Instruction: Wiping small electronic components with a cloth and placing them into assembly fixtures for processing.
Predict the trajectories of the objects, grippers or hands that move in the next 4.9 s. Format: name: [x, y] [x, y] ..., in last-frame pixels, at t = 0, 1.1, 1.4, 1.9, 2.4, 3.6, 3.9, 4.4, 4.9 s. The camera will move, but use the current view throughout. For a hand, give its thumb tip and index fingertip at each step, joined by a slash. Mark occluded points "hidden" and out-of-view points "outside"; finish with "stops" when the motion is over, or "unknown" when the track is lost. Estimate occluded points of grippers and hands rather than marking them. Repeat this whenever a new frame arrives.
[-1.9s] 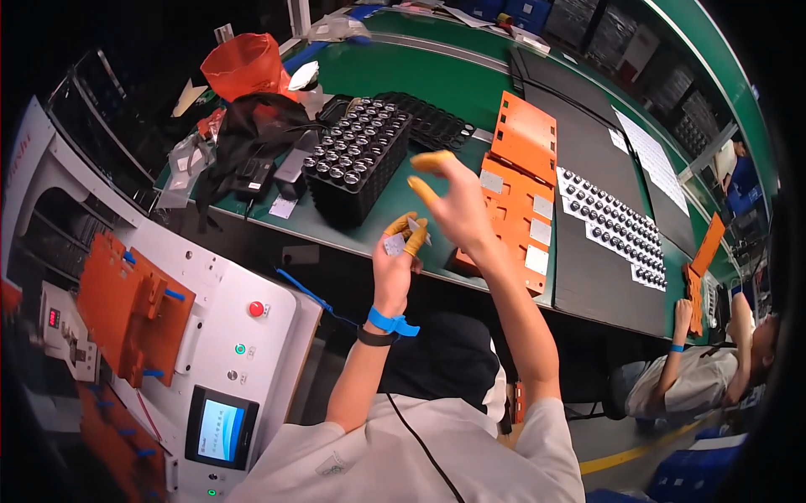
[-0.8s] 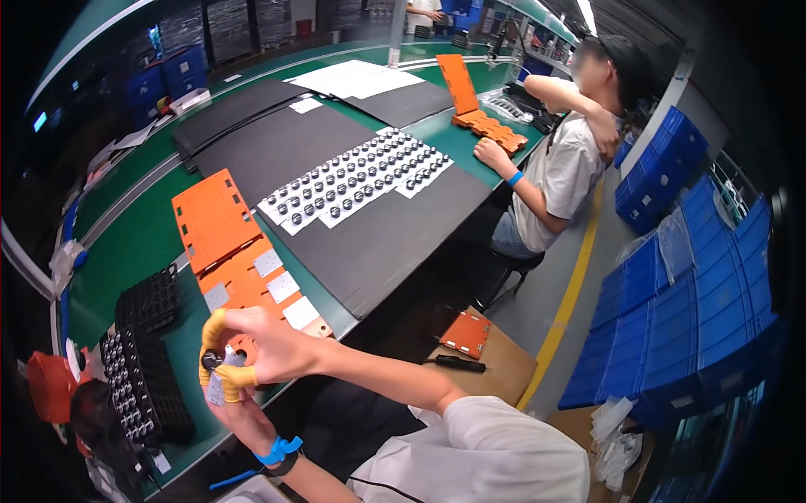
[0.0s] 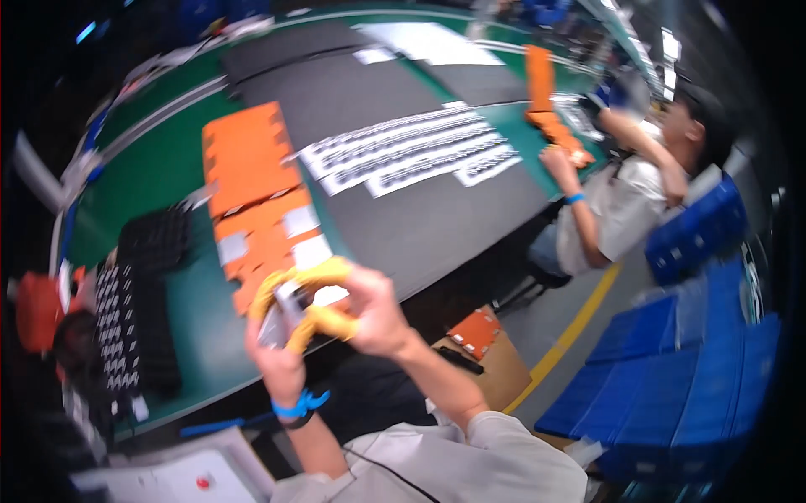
small white square board: [285, 306] [278, 330] [281, 334] [259, 323] [254, 334] [261, 347] [266, 341] [220, 284] [233, 283]
small white square board: [271, 329] [282, 353] [285, 356] [267, 339] [266, 342] [255, 361] [245, 339] [232, 310] [224, 287]
round black component: [300, 297] [313, 318] [316, 320] [297, 313] [289, 317] [286, 325] [289, 324] hidden hidden
left hand: [311, 318]/[279, 281] [322, 337]/[285, 303] [322, 339]/[289, 306] [291, 323]/[275, 293] [270, 331]/[284, 307] [295, 342]/[263, 308] [291, 335]/[276, 314] [221, 280]/[215, 286] [239, 281]/[232, 289]
right hand: [311, 310]/[299, 276] [324, 329]/[314, 304] [326, 330]/[313, 306] [311, 330]/[293, 296] [296, 336]/[279, 304] [304, 329]/[289, 308] [308, 329]/[287, 307] [338, 290]/[328, 266] [329, 294]/[317, 273]

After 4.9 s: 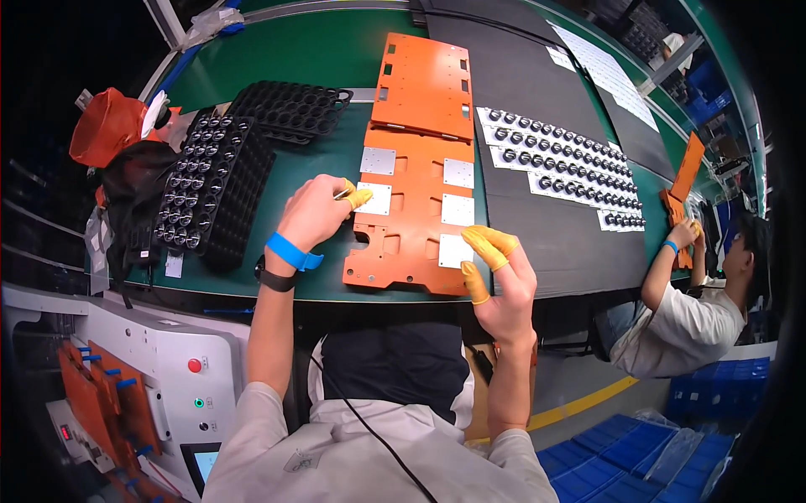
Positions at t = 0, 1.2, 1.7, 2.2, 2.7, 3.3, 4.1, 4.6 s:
small white square board: [341, 194] hidden [326, 200] [326, 250] [344, 287] [351, 293] stops
round black component: hidden hidden [374, 260] [425, 262] [362, 278] [362, 295] [357, 292] [354, 290]
left hand: [363, 196]/[347, 200] [374, 196]/[355, 197] [359, 202]/[335, 200] [303, 224]/[356, 206] [324, 290]/[363, 217] [364, 332]/[353, 224] [395, 344]/[389, 257] [337, 317]/[324, 212]
right hand: [464, 262]/[471, 237] [210, 242]/[215, 225] [364, 278]/[374, 243] [423, 279]/[431, 251] [367, 295]/[374, 272] [366, 295]/[369, 292] [376, 303]/[375, 293] [364, 324]/[372, 281]

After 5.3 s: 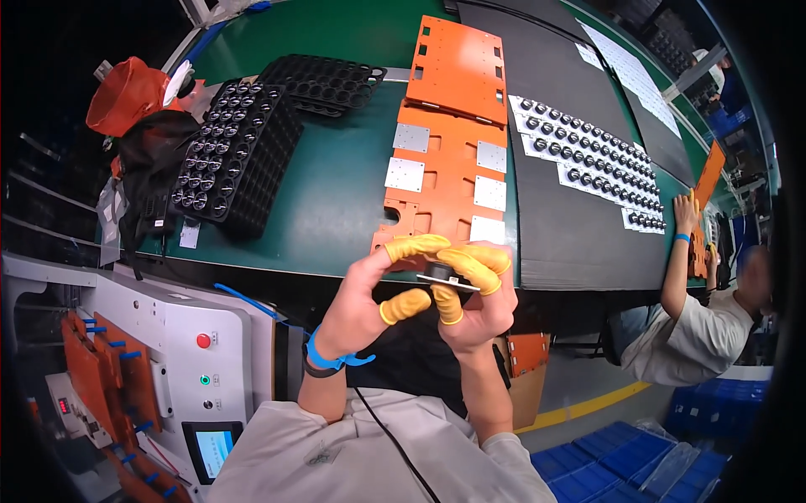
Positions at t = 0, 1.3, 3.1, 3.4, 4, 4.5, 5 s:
orange hinged fixture: [451, 145] [451, 145] [451, 145] [458, 135] [448, 189] [444, 190] [436, 187]
small white square board: [447, 283] [374, 218] [388, 219] [402, 218] hidden hidden hidden
left hand: [431, 304]/[437, 241] [359, 211]/[348, 213] [373, 220]/[357, 226] [392, 215]/[369, 227] [366, 207]/[367, 235] [374, 200]/[358, 238] [361, 219]/[360, 234]
right hand: [416, 282]/[446, 251] [461, 261]/[472, 234] [482, 82]/[498, 79] [506, 66]/[525, 65] [488, 257]/[478, 221] [461, 268]/[471, 221] [474, 260]/[497, 201]

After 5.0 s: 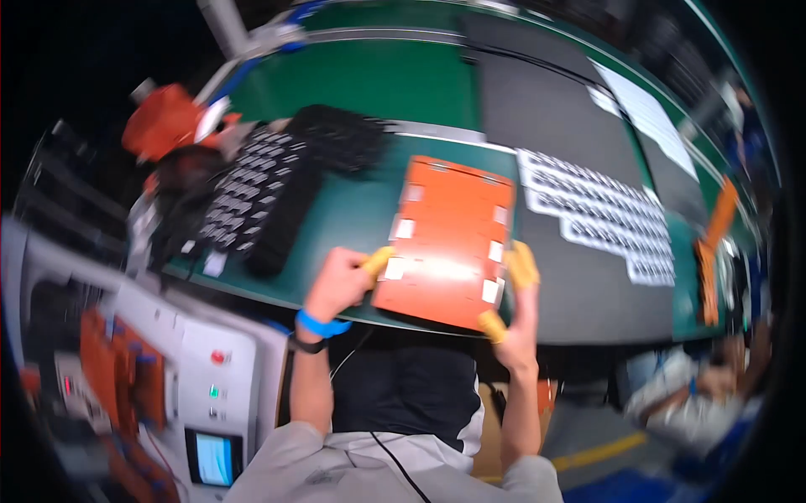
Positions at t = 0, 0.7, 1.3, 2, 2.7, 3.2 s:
orange hinged fixture: [447, 245] [467, 247] [164, 332] [125, 482] [120, 474] [114, 480]
left hand: [378, 267]/[377, 280] [437, 263]/[409, 278] outside/[174, 481] [142, 482]/outside [141, 478]/outside [159, 485]/outside
right hand: [475, 315]/[502, 262] [511, 257]/[503, 242] [269, 375]/[253, 330] [116, 460]/[114, 459] [117, 456]/[116, 456] [128, 466]/[104, 450]

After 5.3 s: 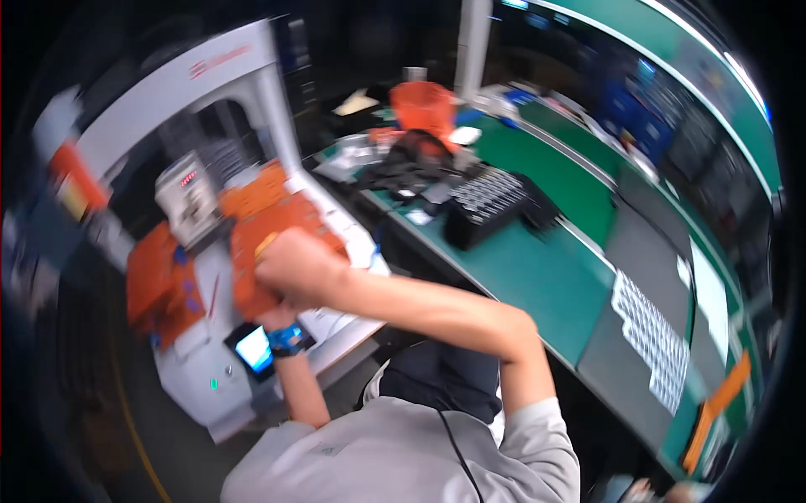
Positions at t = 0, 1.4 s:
orange hinged fixture: [282, 251] [527, 314]
left hand: [251, 275]/[264, 251] [494, 280]/[520, 288]
right hand: [293, 286]/[287, 275] [514, 344]/[532, 318]

